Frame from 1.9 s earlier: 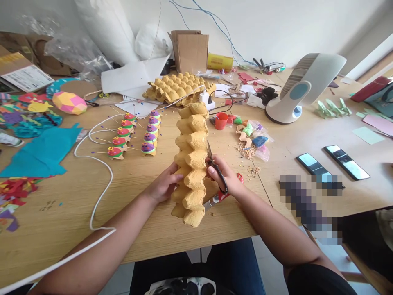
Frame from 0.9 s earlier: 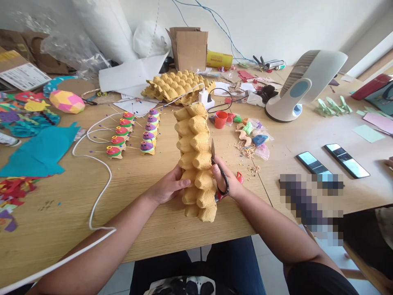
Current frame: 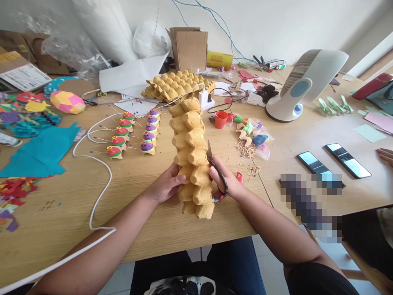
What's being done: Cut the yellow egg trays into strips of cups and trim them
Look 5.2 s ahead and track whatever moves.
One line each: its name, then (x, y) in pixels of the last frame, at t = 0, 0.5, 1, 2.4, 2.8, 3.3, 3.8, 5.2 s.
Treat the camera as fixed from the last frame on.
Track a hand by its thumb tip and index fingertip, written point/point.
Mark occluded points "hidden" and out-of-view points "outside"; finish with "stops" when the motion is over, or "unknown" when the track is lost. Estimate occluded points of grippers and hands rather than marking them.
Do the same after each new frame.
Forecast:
yellow two-row egg tray strip: (192, 157) (193, 157) (193, 156) (184, 155) (182, 155) (181, 159) (179, 158) (189, 160)
black-handled scissors: (212, 164) (214, 163) (213, 163) (218, 161) (213, 161) (205, 167) (205, 167) (217, 155)
left hand: (185, 175)/(192, 160) (188, 177)/(192, 158) (189, 178)/(192, 158) (177, 165)/(181, 150) (173, 162)/(178, 151) (171, 158)/(180, 164) (171, 158)/(181, 161) (180, 169)/(182, 151)
right hand: (208, 167)/(198, 160) (210, 165)/(198, 154) (209, 164)/(198, 156) (205, 163)/(210, 156) (205, 167)/(209, 157) (202, 173)/(202, 163) (202, 171)/(202, 164) (207, 160)/(214, 150)

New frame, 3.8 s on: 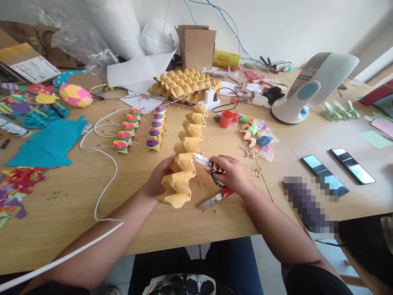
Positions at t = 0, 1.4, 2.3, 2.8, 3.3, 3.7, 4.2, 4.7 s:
yellow two-row egg tray strip: (185, 156) (195, 158) (195, 158) (196, 158) (197, 159) (200, 160) stops
black-handled scissors: (209, 166) (222, 154) (221, 159) stops
left hand: (177, 155)/(186, 159) (186, 166)/(188, 149) (188, 170)/(189, 150) (188, 170)/(190, 150) (190, 170)/(191, 150) (191, 173)/(196, 155) stops
right hand: (207, 170)/(207, 162) (212, 159)/(219, 150) (214, 160)/(214, 154) (211, 162)/(214, 156) (212, 160)/(214, 156) (214, 159)/(215, 157) stops

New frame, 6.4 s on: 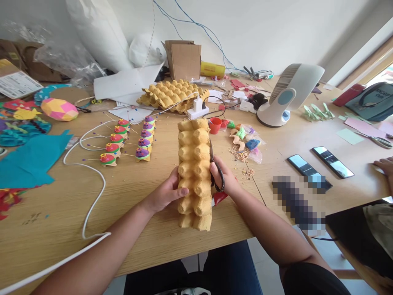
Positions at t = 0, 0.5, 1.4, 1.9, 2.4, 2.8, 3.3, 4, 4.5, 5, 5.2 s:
yellow two-row egg tray strip: (195, 173) (196, 173) (196, 173) (196, 174) (195, 173) (189, 172) (186, 175) (189, 178) stops
black-handled scissors: (214, 162) (214, 161) (215, 162) (215, 162) (214, 161) (217, 158) stops
left hand: (188, 188)/(192, 166) (189, 190)/(193, 168) (189, 190)/(193, 167) (189, 190)/(193, 168) (188, 189)/(192, 167) (181, 181)/(187, 162) (175, 179)/(185, 164) (179, 186)/(187, 172) stops
right hand: (208, 162)/(204, 163) (210, 161)/(202, 161) (208, 160)/(206, 166) (210, 159)/(207, 167) (209, 159)/(207, 167) (213, 156)/(211, 160) (207, 162)/(213, 154) stops

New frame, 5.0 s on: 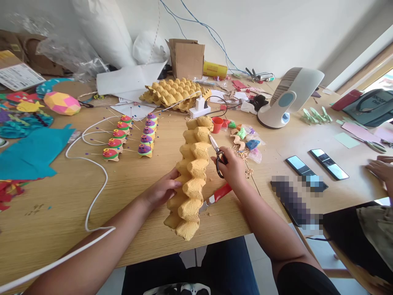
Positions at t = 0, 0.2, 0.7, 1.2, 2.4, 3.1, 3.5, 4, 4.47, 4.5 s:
left hand: (183, 183)/(190, 170) (183, 181)/(191, 168) (182, 180)/(189, 166) (181, 177)/(189, 164) (183, 180)/(191, 167) (181, 176)/(189, 163) (188, 182)/(194, 163) (181, 174)/(190, 158) (180, 171)/(185, 157) (178, 170)/(184, 156)
right hand: (213, 155)/(216, 152) (212, 155)/(216, 153) (211, 156)/(215, 153) (211, 156)/(216, 151) (212, 155)/(217, 153) (207, 158)/(214, 157) (210, 159)/(213, 155) (207, 166)/(207, 158) (205, 160)/(211, 156) (205, 160)/(211, 156)

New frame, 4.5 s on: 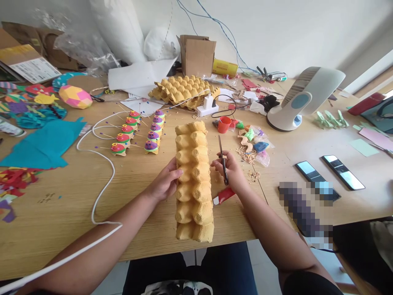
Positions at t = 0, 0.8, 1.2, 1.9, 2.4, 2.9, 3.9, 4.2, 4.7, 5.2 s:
yellow two-row egg tray strip: (193, 179) (179, 187) (179, 186) (184, 182) (188, 177) (191, 180) stops
black-handled scissors: (222, 159) (208, 171) (208, 171) (215, 165) (217, 158) (218, 163) stops
left hand: (184, 169)/(190, 155) (176, 159)/(189, 162) (175, 159)/(189, 161) (175, 158)/(189, 160) (181, 164)/(185, 151) (186, 169)/(189, 157) (188, 173)/(188, 157) stops
right hand: (211, 161)/(217, 157) (202, 182)/(203, 167) (201, 180)/(204, 166) (206, 170)/(212, 164) (210, 164)/(214, 153) (209, 164)/(213, 158) (208, 165)/(213, 162) (209, 163)/(214, 161) (212, 160)/(214, 163) (209, 165)/(214, 166)

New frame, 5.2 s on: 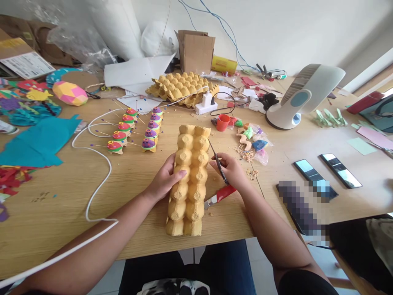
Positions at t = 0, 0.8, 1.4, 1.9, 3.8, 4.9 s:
yellow two-row egg tray strip: (189, 179) (188, 180) (189, 181) (192, 183) (200, 194) (202, 194)
left hand: (186, 170)/(187, 155) (184, 167)/(186, 155) (184, 169)/(187, 155) (185, 169)/(190, 157) (192, 181)/(202, 165) (192, 182)/(202, 167)
right hand: (207, 163)/(212, 164) (209, 160)/(215, 158) (208, 162)/(212, 160) (210, 159)/(213, 162) (213, 161)/(210, 154) (208, 163)/(209, 153)

